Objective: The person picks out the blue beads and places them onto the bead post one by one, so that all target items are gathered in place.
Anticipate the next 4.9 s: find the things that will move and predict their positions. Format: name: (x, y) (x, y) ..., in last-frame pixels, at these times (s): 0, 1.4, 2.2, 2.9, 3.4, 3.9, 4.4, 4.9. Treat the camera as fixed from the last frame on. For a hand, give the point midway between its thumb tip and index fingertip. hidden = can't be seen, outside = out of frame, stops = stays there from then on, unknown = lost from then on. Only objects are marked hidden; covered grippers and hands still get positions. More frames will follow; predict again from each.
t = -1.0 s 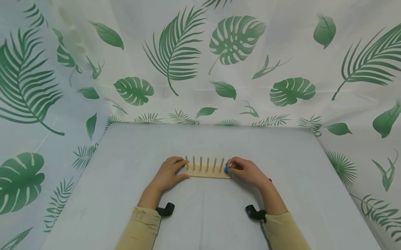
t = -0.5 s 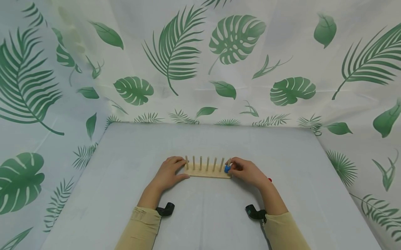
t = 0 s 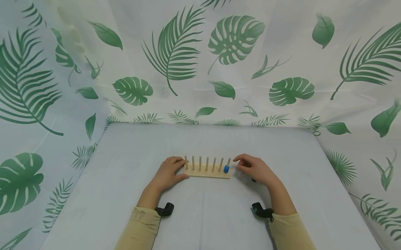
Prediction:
blue ring bead: hidden (259, 173) (260, 170) (259, 169) (259, 168) (260, 166) (258, 163) (248, 157)
right hand: (241, 164) (265, 170) (266, 168) (265, 169) (265, 168) (265, 166) (263, 163) (253, 158)

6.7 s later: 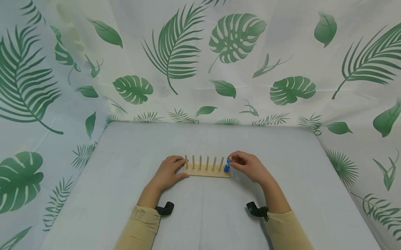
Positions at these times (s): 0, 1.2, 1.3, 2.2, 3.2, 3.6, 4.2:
right hand: (235, 162) (234, 165) (234, 165) (259, 157) (258, 165) stops

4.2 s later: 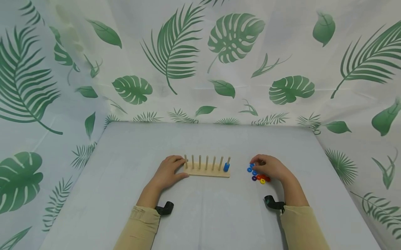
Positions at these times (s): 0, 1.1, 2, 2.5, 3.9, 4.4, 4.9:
blue ring bead: (252, 165) (243, 154) (232, 156) (229, 158) (227, 163) stops
right hand: (258, 166) (248, 155) (238, 157) (235, 159) (234, 163) (245, 160) (260, 163)

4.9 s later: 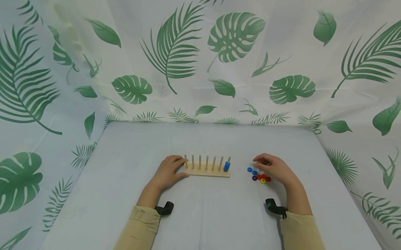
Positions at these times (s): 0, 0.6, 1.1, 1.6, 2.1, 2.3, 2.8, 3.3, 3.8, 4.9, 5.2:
blue ring bead: (254, 173) (254, 172) (255, 169) (254, 168) (254, 167) (255, 166) (255, 165) (254, 160) (248, 156) (231, 155) (230, 157)
right hand: (260, 163) (260, 169) (260, 167) (260, 167) (261, 167) (261, 167) (261, 165) (260, 160) (253, 157) (237, 156) (235, 158)

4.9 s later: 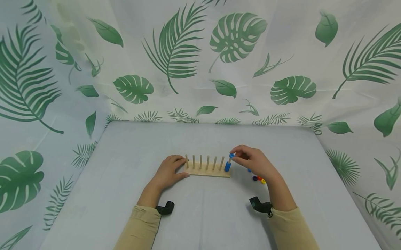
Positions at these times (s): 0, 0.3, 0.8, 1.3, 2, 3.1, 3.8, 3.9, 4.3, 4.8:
blue ring bead: (249, 170) (249, 170) (249, 170) (249, 170) (249, 170) (249, 169) (250, 165) (249, 163) (247, 159) hidden
right hand: (238, 157) (236, 159) (235, 161) (235, 162) (249, 158) (256, 168) (255, 165) (255, 164) (251, 159) unknown

